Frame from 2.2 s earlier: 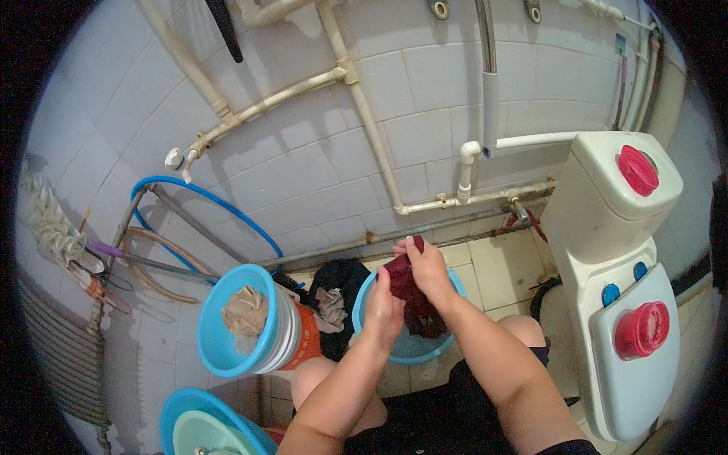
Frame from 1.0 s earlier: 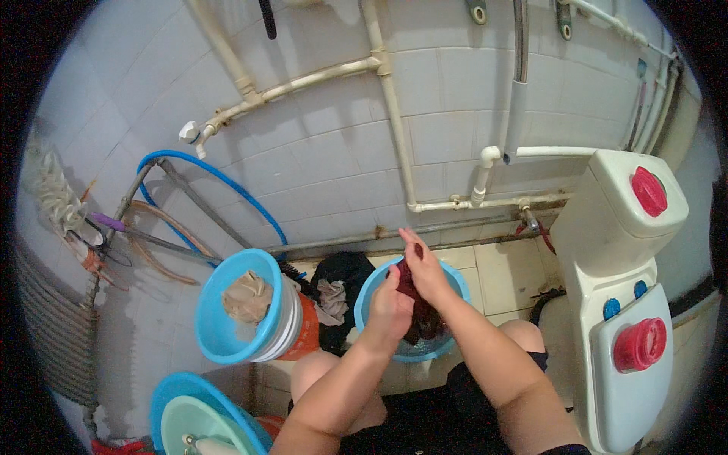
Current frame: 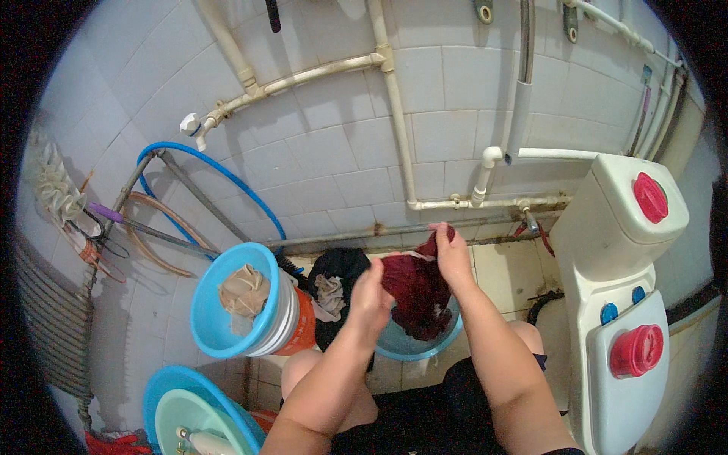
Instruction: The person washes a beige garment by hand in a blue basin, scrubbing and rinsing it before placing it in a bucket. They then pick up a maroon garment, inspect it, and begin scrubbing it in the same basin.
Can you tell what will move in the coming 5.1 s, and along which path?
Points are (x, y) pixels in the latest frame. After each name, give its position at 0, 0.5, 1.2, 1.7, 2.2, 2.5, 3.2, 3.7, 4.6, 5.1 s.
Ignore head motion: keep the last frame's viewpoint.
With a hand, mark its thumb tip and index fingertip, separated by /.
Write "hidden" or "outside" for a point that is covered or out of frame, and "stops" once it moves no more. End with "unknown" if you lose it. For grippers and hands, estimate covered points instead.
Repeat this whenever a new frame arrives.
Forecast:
maroon garment: (417, 291) (407, 285) (440, 275) (436, 279) (376, 293) (364, 298) (366, 307) (371, 292) (382, 293) (395, 293)
left hand: (375, 256)/(399, 254) (350, 237)/(370, 239) (420, 296)/(429, 269) (400, 284)/(394, 274) (297, 232)/(303, 231) (316, 233)/(324, 232) (332, 246)/(328, 254) (330, 248)/(322, 250) (311, 238)/(316, 247) (352, 252)/(335, 259)
right hand: (441, 223)/(434, 226) (427, 259)/(429, 253) (461, 226)/(456, 225) (477, 218)/(474, 216) (446, 266)/(441, 254) (415, 287)/(416, 277) (390, 305)/(386, 305) (429, 293)/(414, 258) (446, 279)/(450, 267) (439, 255)/(438, 255)

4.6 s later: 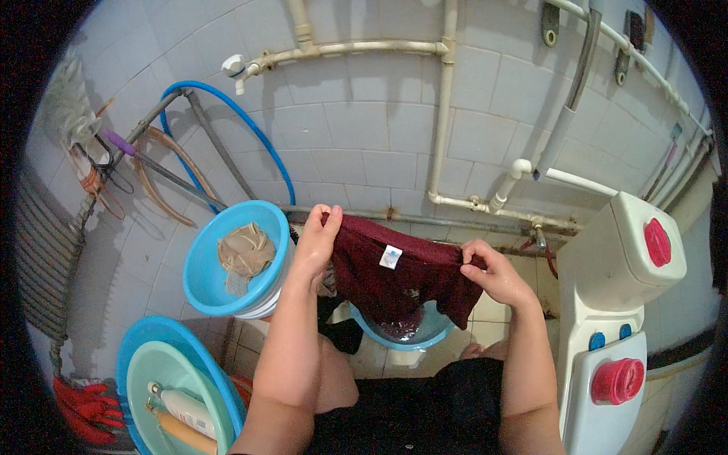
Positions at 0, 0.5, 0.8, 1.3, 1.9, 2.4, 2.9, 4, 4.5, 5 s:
maroon garment: (398, 275) (409, 278) (409, 277) (408, 274) (395, 285) (426, 283) (417, 274) (424, 315) (433, 287) (432, 276)
left hand: (338, 206)/(339, 217) (376, 229)/(356, 232) (377, 238)/(357, 231) (363, 240)/(353, 232) (339, 227)/(332, 224) (391, 276)/(395, 251) (376, 217)/(392, 222) (420, 241)/(431, 233) (395, 238)/(414, 222) (401, 240)/(417, 223)
right hand: (462, 273)/(468, 263) (458, 249)/(456, 250) (456, 250)/(458, 243) (460, 262)/(452, 246) (442, 297)/(447, 289) (492, 228)/(484, 234) (458, 248)/(459, 240) (426, 241)/(427, 216) (415, 245)/(416, 219) (389, 267)/(386, 237)

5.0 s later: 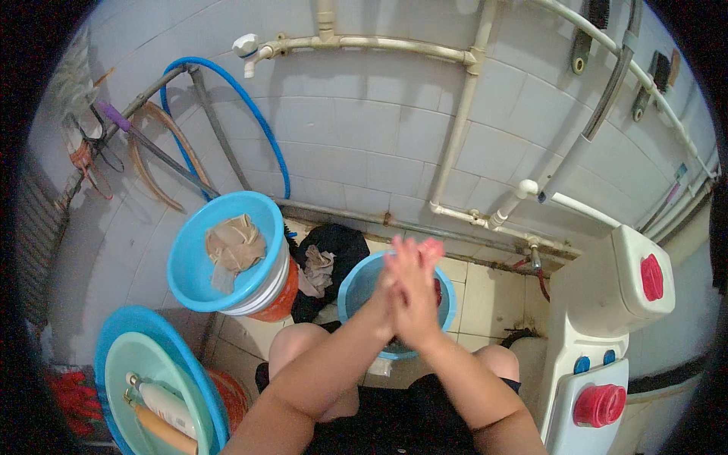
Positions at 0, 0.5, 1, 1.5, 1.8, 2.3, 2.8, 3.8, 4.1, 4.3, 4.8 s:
maroon garment: (436, 292) (435, 304) (436, 315) (436, 299) (436, 310) (434, 288) (444, 291) (412, 286) (395, 312) (427, 307) (425, 315)
left hand: (408, 251)/(425, 235) (432, 266)/(448, 255) (431, 261)/(446, 251) (404, 256)/(422, 239) (428, 266)/(444, 258) (417, 247)/(437, 248) (421, 287)/(420, 262) (379, 213)/(391, 215) (389, 224)/(411, 221) (427, 261)/(443, 254) (418, 256)/(438, 252)
right hand: (394, 279)/(394, 248) (434, 247)/(434, 222) (439, 246)/(440, 223) unknown

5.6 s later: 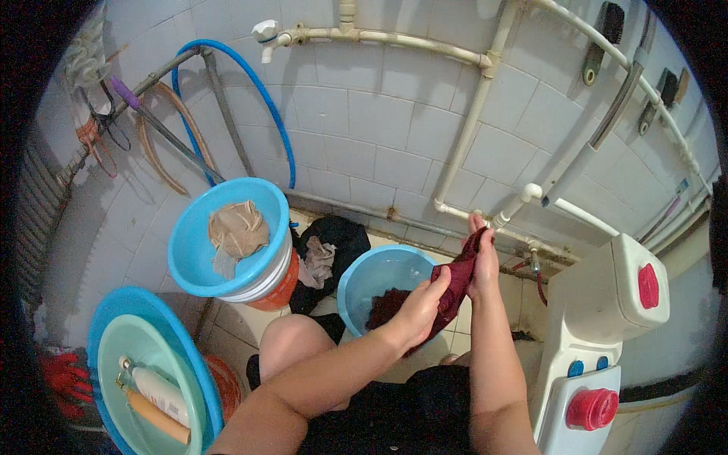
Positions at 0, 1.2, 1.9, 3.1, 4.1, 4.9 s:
maroon garment: (450, 289) (387, 300) (437, 301) (392, 298) (436, 297) (428, 278)
left hand: (444, 267)/(464, 271) (422, 254)/(444, 254) (432, 260)/(449, 257) (429, 259)/(446, 258) (429, 260)/(449, 261) (401, 222)/(431, 233)
right hand: (492, 226)/(474, 216) (446, 245)/(446, 227) (448, 242)/(446, 222) (442, 245)/(448, 223) (459, 239)/(446, 233) (468, 245)/(457, 240)

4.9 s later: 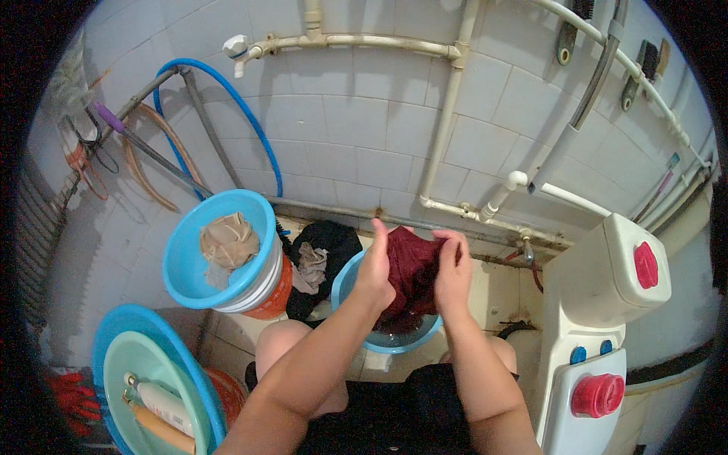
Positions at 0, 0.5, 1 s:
maroon garment: (411, 275) (423, 311) (419, 317)
left hand: (378, 222)/(410, 230) (419, 249)/(440, 239) (415, 255)/(425, 242)
right hand: (448, 238)/(437, 235) (431, 238)/(435, 212) (420, 245)/(423, 218)

